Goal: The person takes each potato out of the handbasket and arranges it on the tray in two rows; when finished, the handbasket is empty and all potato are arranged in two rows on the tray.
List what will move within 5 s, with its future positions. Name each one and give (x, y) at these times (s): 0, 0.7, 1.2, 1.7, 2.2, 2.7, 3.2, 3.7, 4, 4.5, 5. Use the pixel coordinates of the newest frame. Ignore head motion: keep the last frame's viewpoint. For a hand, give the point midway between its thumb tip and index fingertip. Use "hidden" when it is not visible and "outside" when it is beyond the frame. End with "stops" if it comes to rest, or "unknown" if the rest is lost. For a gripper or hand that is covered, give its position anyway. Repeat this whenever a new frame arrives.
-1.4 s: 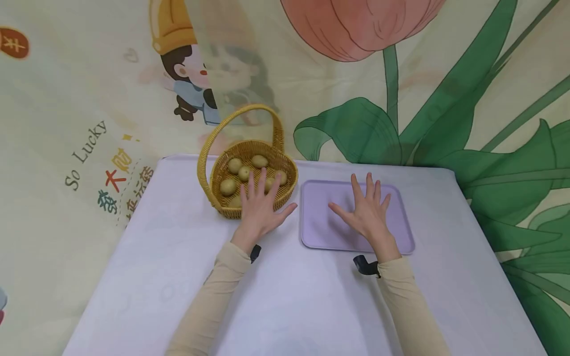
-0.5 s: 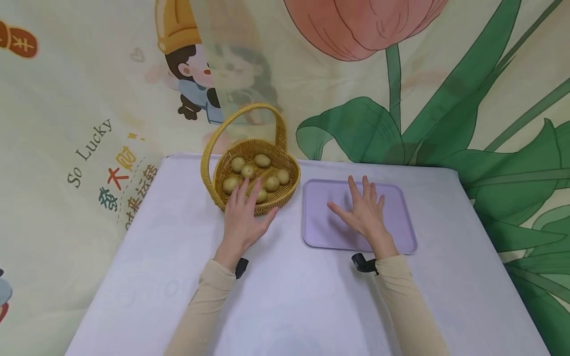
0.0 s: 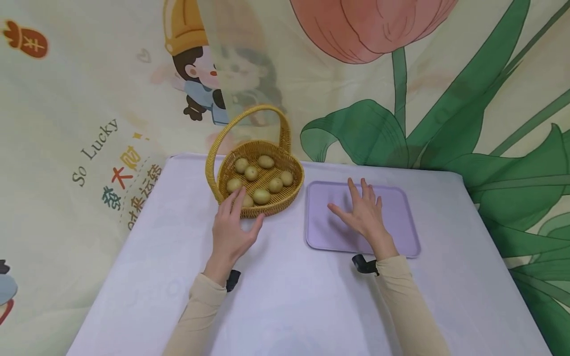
left hand: (252, 202) (225, 202) (229, 198) stops

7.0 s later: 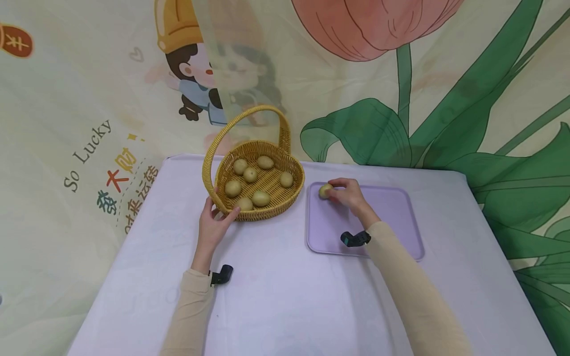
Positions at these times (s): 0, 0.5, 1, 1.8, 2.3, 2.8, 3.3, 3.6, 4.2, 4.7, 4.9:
right hand: (327, 188) (329, 189) (330, 186) (330, 173) (311, 169) (289, 168) (267, 175) (258, 185) (257, 194) stops

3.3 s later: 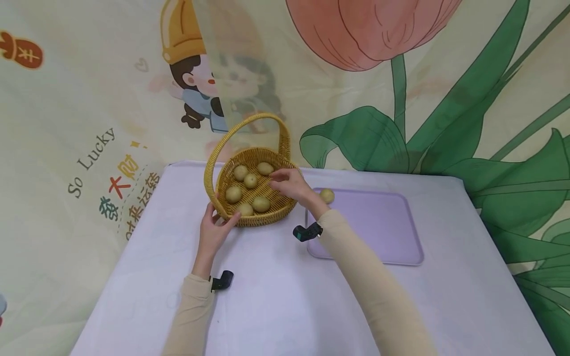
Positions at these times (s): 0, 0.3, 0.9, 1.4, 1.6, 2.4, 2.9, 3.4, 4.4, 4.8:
oval yellow potato: (261, 204) (261, 204) (261, 204) (260, 205) (260, 204) (259, 198) (272, 184) (307, 176) (347, 195) (348, 197)
right hand: (267, 181) (259, 190) (257, 199) (258, 200) (257, 201) (256, 195) (271, 182) (306, 174) (348, 192) (349, 195)

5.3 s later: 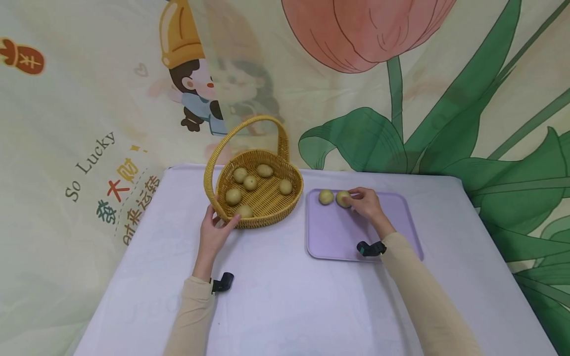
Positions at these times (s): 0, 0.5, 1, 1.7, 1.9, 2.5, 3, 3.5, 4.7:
large oval yellow potato: (244, 212) (244, 212) (244, 212) (244, 212) (244, 212) (242, 211) (243, 210) (244, 206) (283, 187)
right hand: (346, 197) (348, 187) (326, 179) (272, 183) (255, 192) (241, 208) (240, 209) (242, 205) (283, 186)

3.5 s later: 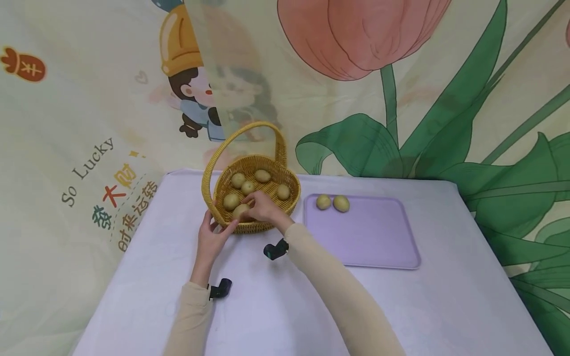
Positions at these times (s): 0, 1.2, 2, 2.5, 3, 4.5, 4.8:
large oval yellow potato: (241, 211) (280, 192) (335, 191) (358, 197) (360, 204) hidden (361, 205)
right hand: (240, 210) (281, 190) (337, 188) (361, 196) (363, 203) (339, 181) (315, 178)

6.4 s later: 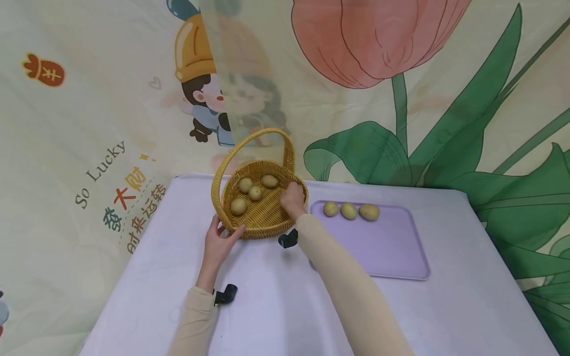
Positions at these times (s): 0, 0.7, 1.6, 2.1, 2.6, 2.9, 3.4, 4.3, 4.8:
small yellow potato: hidden hidden (281, 199) (281, 194) (306, 188) (334, 190) (369, 196) (392, 212) (391, 213)
right hand: (285, 195) (284, 194) (280, 196) (279, 192) (307, 187) (334, 189) (370, 195) (395, 210) (394, 212)

